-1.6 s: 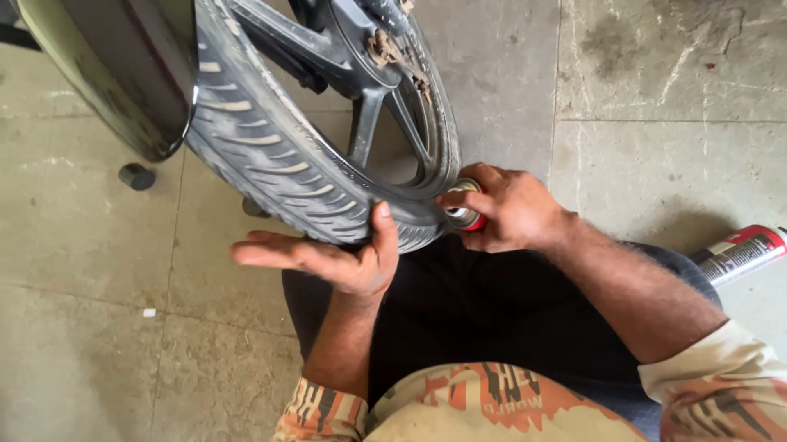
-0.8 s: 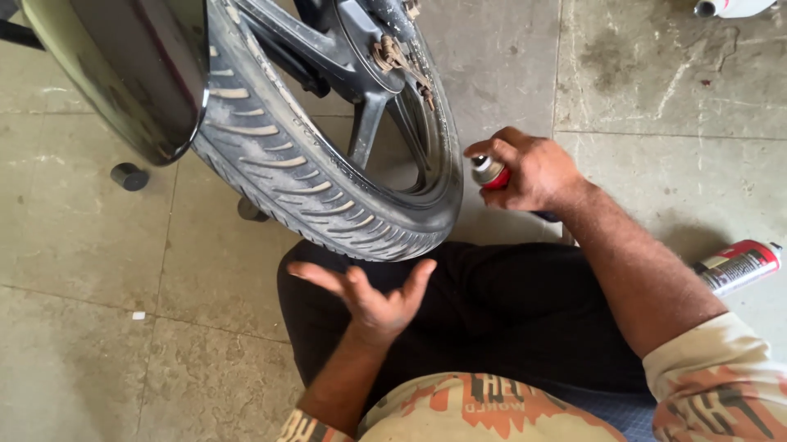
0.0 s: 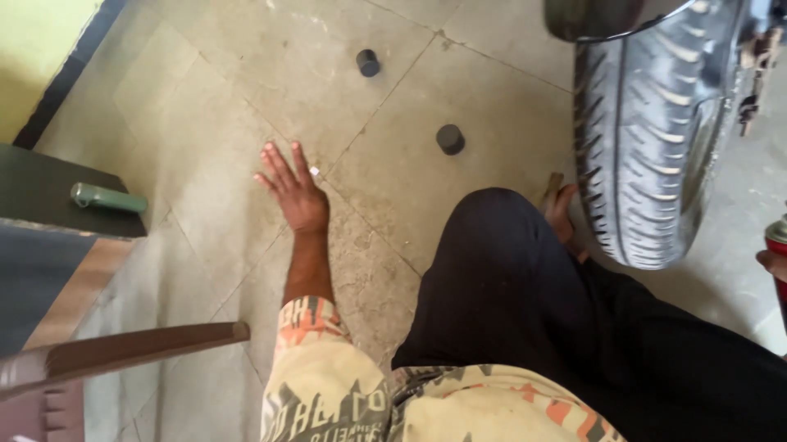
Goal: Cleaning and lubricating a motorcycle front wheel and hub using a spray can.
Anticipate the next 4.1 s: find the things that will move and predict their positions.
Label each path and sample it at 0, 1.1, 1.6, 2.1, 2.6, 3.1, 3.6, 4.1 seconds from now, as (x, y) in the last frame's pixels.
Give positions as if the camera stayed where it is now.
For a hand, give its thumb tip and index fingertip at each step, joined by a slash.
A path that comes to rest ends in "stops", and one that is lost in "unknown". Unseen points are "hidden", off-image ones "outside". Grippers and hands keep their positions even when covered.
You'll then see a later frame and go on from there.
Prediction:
red and black spray can: (780, 268) hidden (733, 271) (745, 272) (761, 274) (782, 277) (748, 237) (726, 254)
motorcycle front wheel: (664, 123) (664, 123) (664, 123) (664, 123) (664, 123) (664, 123) (710, 63) (648, 65)
left hand: (297, 181)/(291, 139) (136, 166)/(32, 164) (170, 179)/(113, 183) (176, 175)/(97, 160) (215, 159)/(129, 154) (550, 268)/(516, 226) (646, 257)/(633, 218) (612, 292)/(609, 262)
right hand: (569, 210)/(594, 184) (527, 208)/(534, 186) (531, 211)/(536, 190) (584, 202)/(589, 178) unknown

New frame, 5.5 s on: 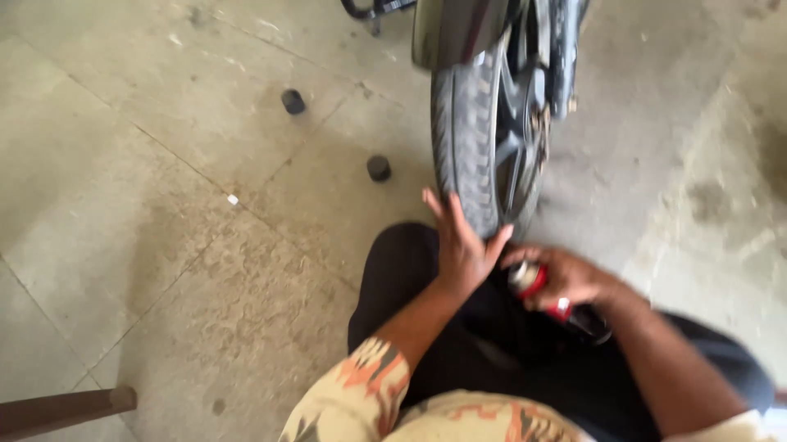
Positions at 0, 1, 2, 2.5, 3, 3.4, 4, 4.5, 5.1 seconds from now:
red and black spray can: (553, 301) (542, 298) (555, 201) (527, 193) (521, 215) (537, 214) (565, 192) (579, 131) (559, 147)
motorcycle front wheel: (492, 129) (493, 116) (508, 108) (501, 107) (502, 105) (491, 120) (487, 122) (507, 113) (507, 113)
left hand: (509, 237)/(456, 201) (472, 211)/(391, 168) (462, 249)/(399, 198) (462, 259)/(401, 212) (468, 267)/(399, 226) (472, 268)/(401, 243) (472, 272)/(418, 245) (414, 283)/(362, 239) (395, 280)/(347, 248)
right hand: (528, 309)/(503, 266) (511, 298)/(479, 251) (531, 207)/(545, 167) (513, 195)/(524, 158) (508, 219)/(522, 180) (519, 218)/(536, 177) (540, 180)/(558, 138) (544, 114)/(579, 69) (526, 136)/(549, 89)

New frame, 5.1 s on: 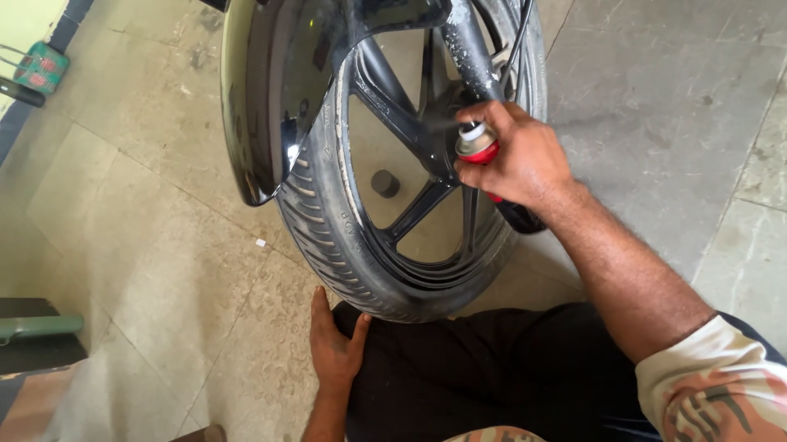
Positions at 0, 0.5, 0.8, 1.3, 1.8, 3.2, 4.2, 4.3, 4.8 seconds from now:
red and black spray can: (494, 172) (484, 162) (458, 229) (452, 181) (446, 162) (463, 263) (488, 246) (472, 251) (481, 257)
left hand: (367, 313)/(318, 288) (367, 309)/(321, 287) (361, 306)/(318, 287) (357, 304)/(317, 285) (348, 303)/(316, 285) (362, 300)/(328, 280) (344, 237)/(319, 207) (354, 249)/(321, 216) (360, 292)/(340, 265)
right hand: (457, 165)/(468, 112) (445, 159)/(470, 108) (440, 242)/(433, 193) (427, 201)/(423, 148) (419, 176)/(417, 126) (451, 278)/(439, 242) (470, 269)/(468, 227) (457, 271)/(452, 232) (475, 278)/(455, 242)

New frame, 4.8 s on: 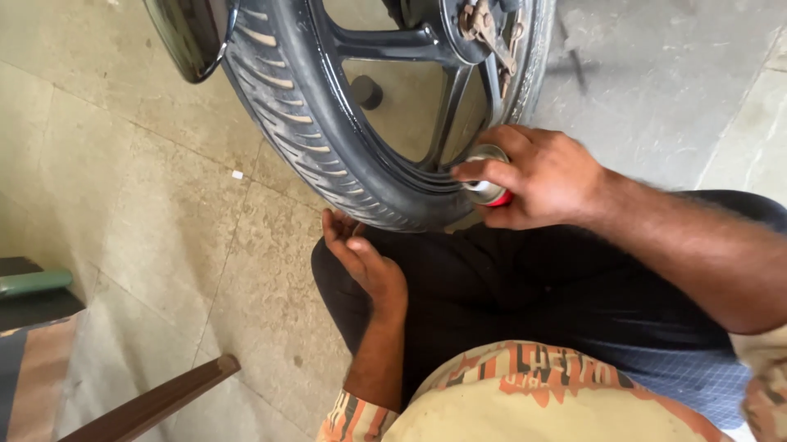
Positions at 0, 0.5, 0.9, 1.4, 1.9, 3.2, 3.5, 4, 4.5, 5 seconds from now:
red and black spray can: (489, 180) (494, 160) (494, 177) (526, 112) (519, 115) (488, 147) (507, 133) (507, 122) (497, 81) (454, 54)
motorcycle front wheel: (400, 55) (379, 48) (394, 52) (394, 44) stops
left hand: (355, 238)/(327, 210) (422, 212)/(361, 199) (377, 205)/(318, 184) (331, 223)/(288, 195) (318, 209)/(298, 194) (321, 207)/(304, 193) (324, 209)/(308, 194) (328, 208)/(311, 193) stops
right hand: (482, 205)/(459, 167) (490, 187)/(465, 146) (483, 204)/(466, 160) (503, 134)/(515, 82) (495, 127)/(506, 75) (470, 163)/(472, 115) (493, 144)/(489, 96) (490, 135)/(484, 80) (478, 94)/(478, 31) (428, 78)/(426, 11)

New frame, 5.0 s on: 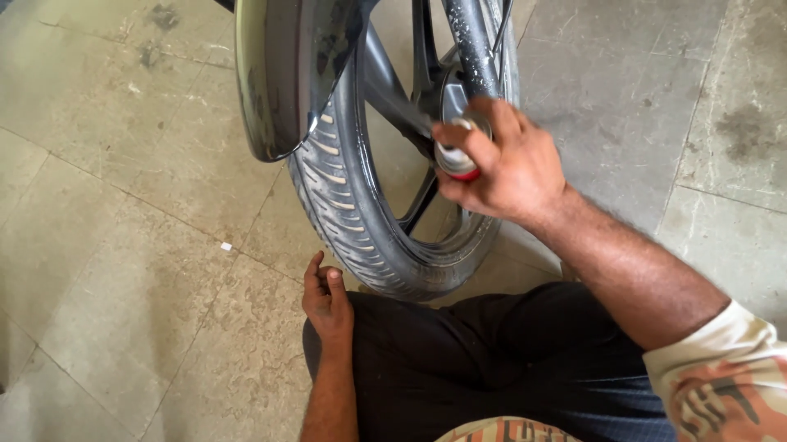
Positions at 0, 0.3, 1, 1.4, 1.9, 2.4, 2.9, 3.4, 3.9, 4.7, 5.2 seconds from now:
red and black spray can: (462, 156) (456, 164) (435, 139) (481, 258) (486, 267) (464, 247) (494, 216) (517, 164) (539, 171) (502, 194) (530, 176)
left hand: (335, 268)/(321, 254) (338, 266)/(323, 252) (333, 265)/(321, 252) (330, 268)/(321, 254) (329, 269)/(319, 255) (332, 268)/(319, 255) (425, 293)/(384, 276) (453, 295)/(400, 278) (452, 294)/(401, 278) (458, 295)/(405, 276) (449, 296)/(404, 280)
right hand: (440, 171)/(446, 126) (440, 176)/(440, 140) (411, 153)/(420, 102) (467, 274)/(459, 237) (478, 284)/(462, 248) (453, 259)/(451, 226) (482, 230)/(483, 189) (486, 158)/(502, 113) (508, 162)/(519, 117) (490, 211)/(489, 173) (508, 175)/(519, 135)

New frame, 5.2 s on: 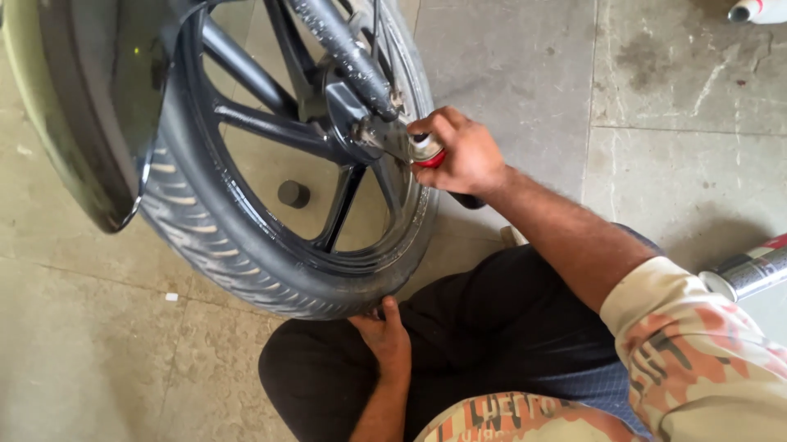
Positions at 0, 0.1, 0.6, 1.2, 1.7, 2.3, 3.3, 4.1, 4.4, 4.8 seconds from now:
red and black spray can: (440, 161) (447, 154) (463, 149) (529, 85) (472, 74) (458, 88) (352, 100) (362, 81) (380, 155) (391, 112)
motorcycle front wheel: (301, 141) (300, 137) (314, 128) (301, 184) stops
left hand: (391, 297)/(346, 289) (389, 298)/(343, 289) (374, 310)/(339, 286) (310, 352)/(230, 339) (284, 337)/(225, 336) (282, 334)/(228, 332) (276, 334)/(228, 326) (290, 321)/(256, 310) (303, 323)/(277, 309) (303, 316)/(279, 303)
right hand: (419, 164)/(420, 121) (424, 158)/(424, 115) (433, 149)/(430, 104) (544, 36)/outside (442, 29)/outside (402, 81)/(396, 13) (346, 122)/(310, 82) (334, 112)/(290, 76) (373, 177)/(345, 136) (354, 126)/(320, 91)

